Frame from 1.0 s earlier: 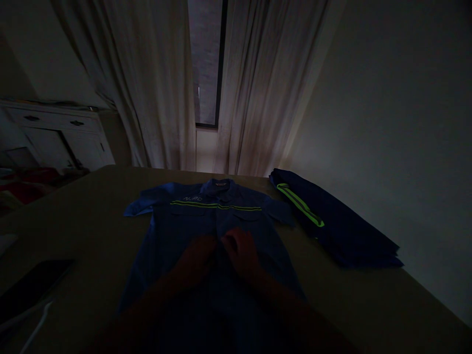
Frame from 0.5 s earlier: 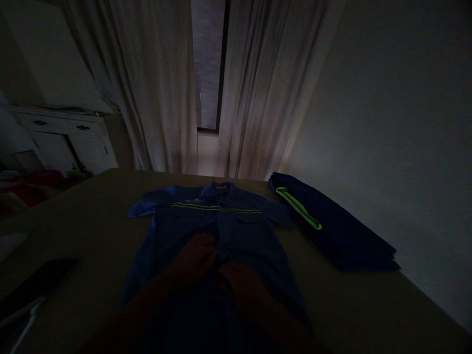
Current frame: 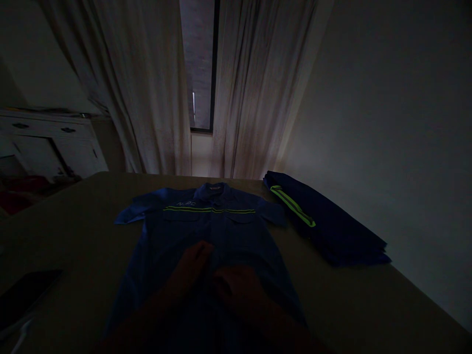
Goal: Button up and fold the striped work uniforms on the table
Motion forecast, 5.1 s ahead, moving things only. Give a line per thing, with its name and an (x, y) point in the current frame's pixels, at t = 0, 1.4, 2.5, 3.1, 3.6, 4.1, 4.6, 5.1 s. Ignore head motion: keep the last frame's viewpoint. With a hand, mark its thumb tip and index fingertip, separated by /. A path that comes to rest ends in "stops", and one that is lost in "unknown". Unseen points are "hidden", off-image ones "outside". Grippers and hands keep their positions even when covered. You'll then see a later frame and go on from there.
blue work shirt with yellow stripes: (209, 250) (212, 249) (205, 278) (202, 291) (202, 291) (207, 270) (213, 244) (214, 245)
left hand: (213, 244)/(212, 257) (219, 252)/(217, 265) outside outside outside (219, 314)/(222, 269) (222, 258)/(223, 235) (212, 272)/(216, 245)
right hand: (215, 284)/(213, 281) (215, 274)/(222, 273) (328, 325)/(313, 305) outside outside (221, 321)/(226, 313) (222, 266)/(225, 256) (216, 276)/(228, 262)

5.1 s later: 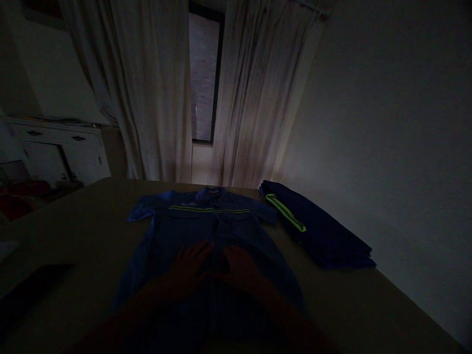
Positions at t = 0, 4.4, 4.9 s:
right hand: (213, 274)/(224, 262) (214, 285)/(210, 283) (212, 284)/(206, 284)

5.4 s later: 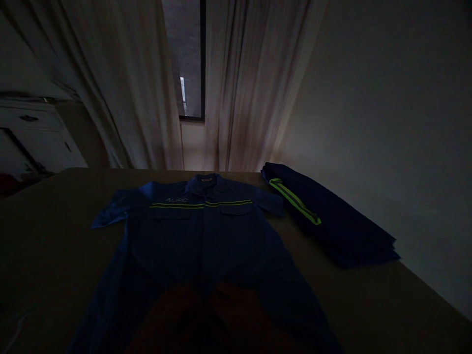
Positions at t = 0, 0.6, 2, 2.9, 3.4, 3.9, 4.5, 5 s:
blue work shirt with yellow stripes: (202, 253) (202, 255) (203, 268) (200, 268) stops
left hand: (197, 315)/(199, 319) (196, 311)/(204, 302) (197, 279)/(203, 281) (194, 283)/(200, 280) (192, 289)/(199, 284) (192, 290)/(202, 271) (199, 284)/(199, 290) (200, 288)/(200, 289)
right hand: (207, 321)/(207, 314) (210, 317)/(210, 314) (207, 281)/(214, 276) (208, 283)/(205, 285) (208, 285)/(204, 287) (207, 286)/(201, 282) (206, 289)/(204, 284) (207, 291)/(205, 283)

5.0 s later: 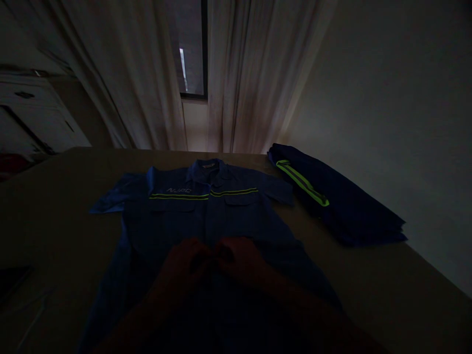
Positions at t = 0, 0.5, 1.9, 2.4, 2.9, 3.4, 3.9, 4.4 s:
left hand: (209, 259)/(210, 260) (207, 257)/(208, 260) (211, 251)/(214, 248) (210, 268)/(227, 251) (211, 247)/(218, 242) (211, 227)/(216, 225) (209, 228)/(214, 215) (209, 227)/(212, 227)
right hand: (216, 262)/(214, 255) (214, 259)/(212, 257) (220, 240)/(213, 238) (215, 232)/(223, 236) (221, 216)/(222, 223) (221, 222)/(222, 225) (213, 227)/(215, 224) (216, 227)/(214, 225)

